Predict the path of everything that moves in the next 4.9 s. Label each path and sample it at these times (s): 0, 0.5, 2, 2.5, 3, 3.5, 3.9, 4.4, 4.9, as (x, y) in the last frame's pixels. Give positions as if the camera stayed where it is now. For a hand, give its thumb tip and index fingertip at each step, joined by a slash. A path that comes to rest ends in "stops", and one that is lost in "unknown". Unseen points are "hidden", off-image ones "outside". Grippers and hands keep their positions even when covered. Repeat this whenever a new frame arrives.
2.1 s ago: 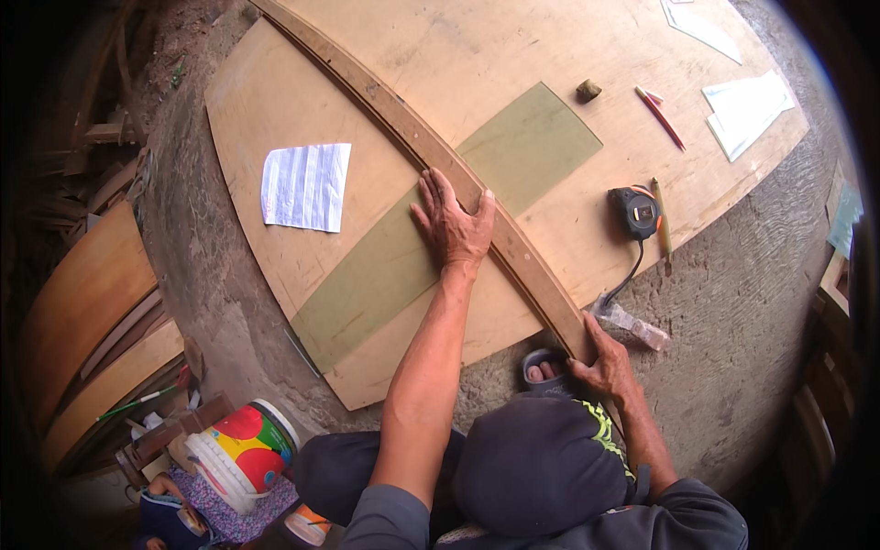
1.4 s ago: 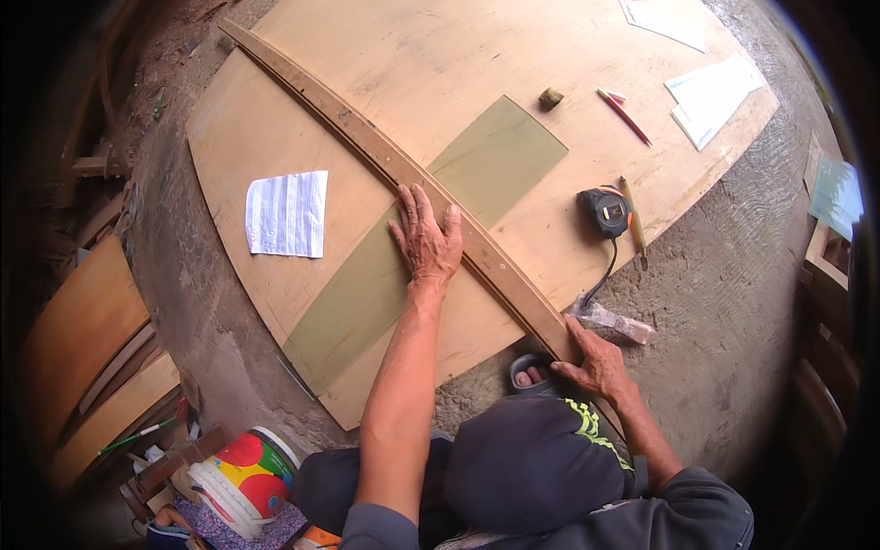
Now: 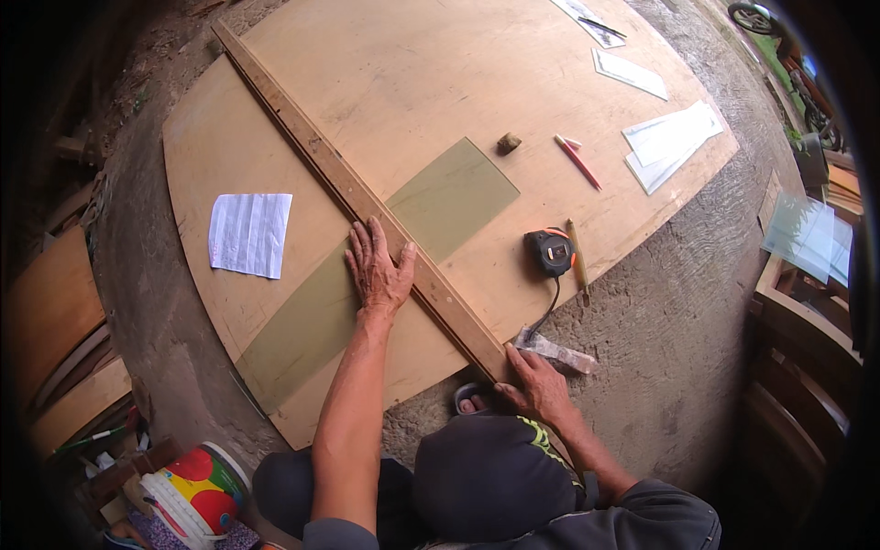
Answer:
long wooden straightedge: (355, 195) (358, 199) (345, 185) (336, 177) (338, 174) (334, 174) (336, 176) (338, 179) (340, 183)
brass pen-shaped glass cutter: (577, 256) (578, 250) (472, 294) (430, 218) (427, 221) (422, 216) (421, 217) (418, 215) (413, 215)
left hand: (412, 245)/(367, 219) (417, 264)/(371, 216) (432, 265)/(383, 216) stops
right hand: (502, 386)/(511, 344) (585, 280)/(594, 261) (452, 281)/(453, 270) (408, 214)/(411, 206) (401, 214)/(404, 208) stops

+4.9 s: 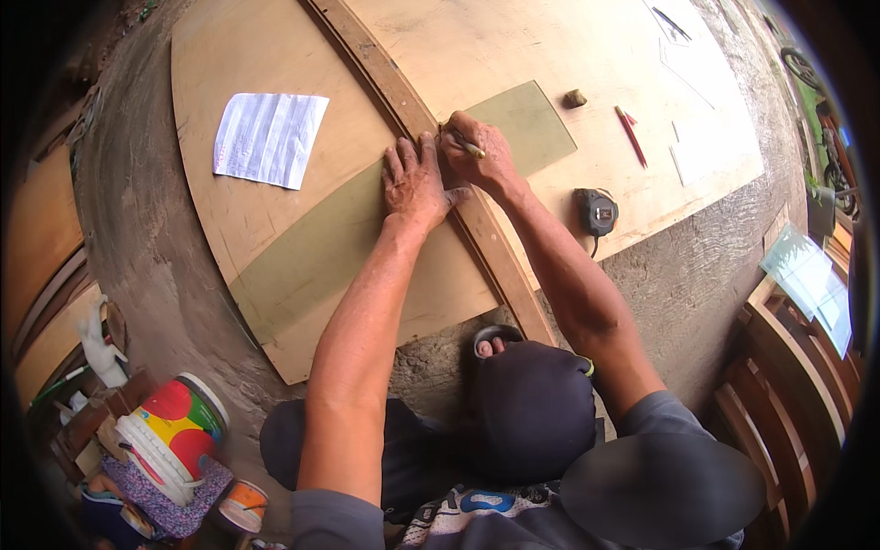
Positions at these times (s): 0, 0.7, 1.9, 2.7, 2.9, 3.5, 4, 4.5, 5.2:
long wooden straightedge: (396, 94) (407, 96) (465, 91) (618, 48) (615, 50) (623, 82) stops
long green-tinted glass pane: (319, 250) (319, 250) (319, 250) (319, 250) (319, 250) (319, 250) (339, 255) (353, 268) (373, 305)
small green-tinted glass piece: (525, 129) (525, 129) (525, 129) (525, 129) (525, 129) (525, 129) (507, 157) (510, 201) (512, 220)
brass pen-shaped glass cutter: (463, 143) (479, 169) (575, 294) (677, 193) (672, 188) (545, 125) (529, 98) (518, 132) (611, 153)
black tape measure: (595, 212) (595, 212) (595, 212) (595, 212) (595, 212) (595, 212) (595, 212) (612, 204) (632, 195)
left hand: (467, 197)/(422, 134) (458, 196)/(420, 135) (437, 157)/(398, 132) (424, 173)/(392, 144) (425, 178)/(394, 149) (271, 251)/(255, 223) (329, 301)/(307, 263) (306, 306)/(284, 281) (364, 241)/(338, 209)
right hand: (449, 137)/(453, 136) (463, 162)/(463, 160) (563, 301)/(589, 258) (663, 194)/(676, 190) (661, 192)/(675, 185) (555, 125)/(556, 120) (539, 103)/(539, 96) (531, 137)/(532, 131) (615, 157)/(614, 132)

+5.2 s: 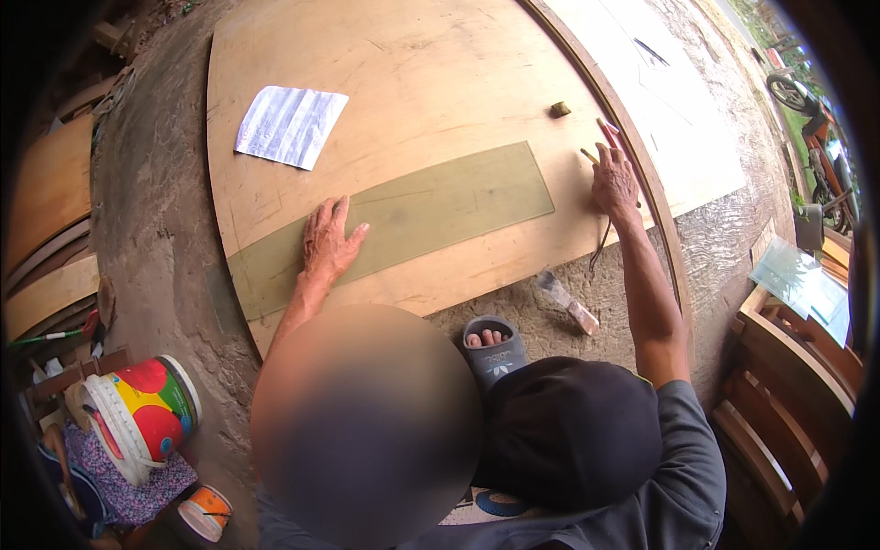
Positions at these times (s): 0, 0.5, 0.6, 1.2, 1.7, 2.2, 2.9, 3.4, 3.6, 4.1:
long green-tinted glass pane: (364, 227) (364, 227) (364, 227) (364, 227) (359, 266) (359, 290) (354, 296) stops
small green-tinted glass piece: (502, 186) (502, 186) (502, 186) (502, 186) (517, 206) (517, 242) stops
brass pen-shaped glass cutter: (594, 159) (573, 147) stops
metal putty scraper: (567, 302) (567, 302) (567, 302) (562, 305) (570, 325) stops
left hand: (364, 230)/(343, 198) (364, 255)/(341, 218) (369, 259)/(341, 219) (386, 246)/(354, 207) (396, 258)/(372, 218) (420, 292)/(401, 259) (451, 302)/(463, 306) (452, 304)/(465, 312) stops
right hand: (599, 166)/(597, 143) (540, 147)/(533, 128) (506, 166)/(497, 147) (560, 325)/(562, 300) (469, 188)/(467, 169) (493, 239)/(493, 215) (487, 295)/(487, 302) stops

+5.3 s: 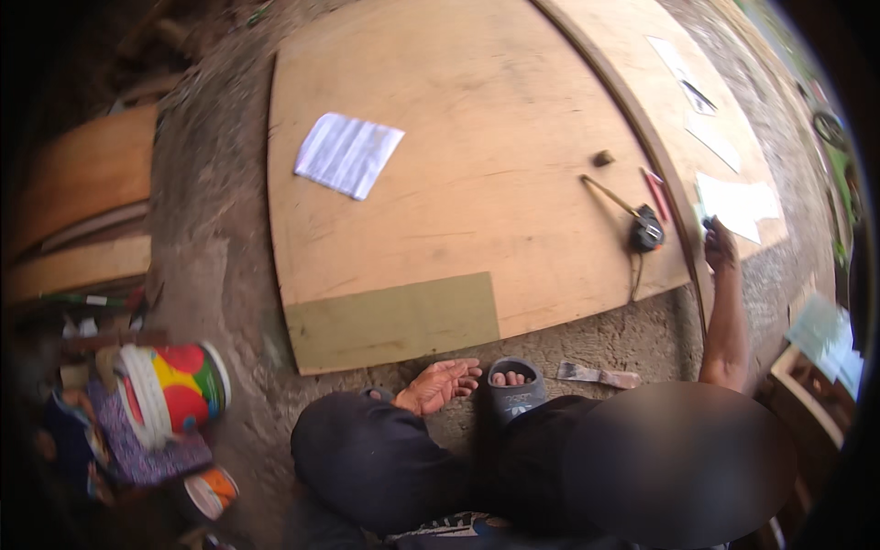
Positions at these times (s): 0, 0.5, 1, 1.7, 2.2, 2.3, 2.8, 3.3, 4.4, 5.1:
long green-tinted glass pane: (392, 322) (392, 322) (392, 322) (382, 328) (359, 251) (382, 236) (455, 201) (474, 200) (487, 196) (487, 196)
left hand: (461, 365)/(475, 363) (390, 372)/(404, 364) (395, 360)/(412, 357) (389, 364)/(392, 354) (379, 317)/(387, 300) (393, 294)/(402, 279) (441, 253)/(449, 245) (453, 270)/(455, 257) (418, 277)/(418, 260) (506, 352)/(518, 309)
right hand: (716, 214)/(713, 220) (718, 222)/(717, 231) (514, 282)/(508, 260) (472, 331)/(462, 296) (461, 305)/(474, 297) (480, 296)/(489, 297) (520, 278)/(521, 287) (532, 263)/(542, 258) (665, 185)/(660, 183) (655, 242)/(659, 201)

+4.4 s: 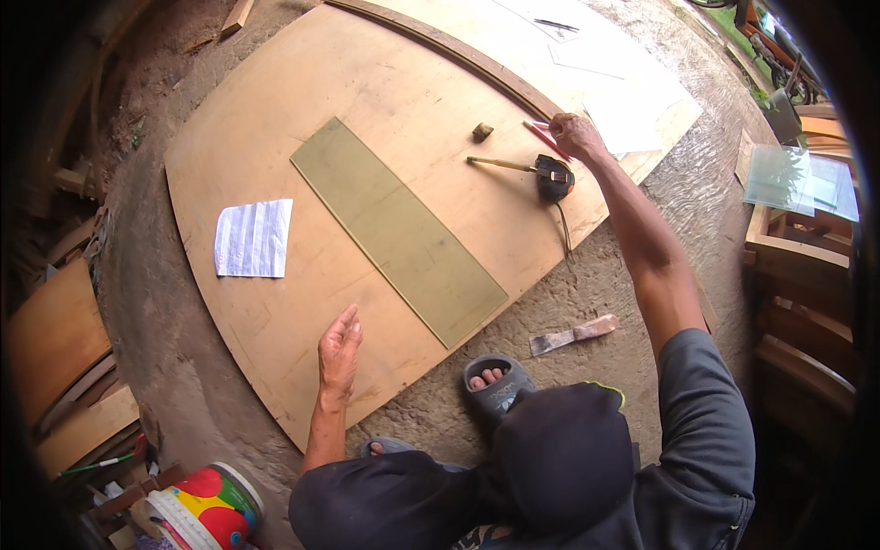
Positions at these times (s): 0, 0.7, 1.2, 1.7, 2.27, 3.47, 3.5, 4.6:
black tape measure: (553, 179) (561, 173) (539, 216) (532, 217) (532, 212) (465, 371) (465, 373) (524, 266)
left hand: (357, 325)/(353, 309) (473, 355)/(464, 311) (471, 350)/(469, 314) (469, 349)/(466, 318) (458, 343)/(455, 317) (463, 342)/(464, 333) (462, 343)/(462, 334) (477, 281)/(469, 235)
right hand: (555, 126)/(550, 127) (569, 184)/(556, 145) (553, 231)/(534, 190) (533, 222)/(529, 185) (538, 215)/(534, 179) (478, 374)/(445, 345) (480, 372)/(446, 348) (534, 270)/(505, 263)

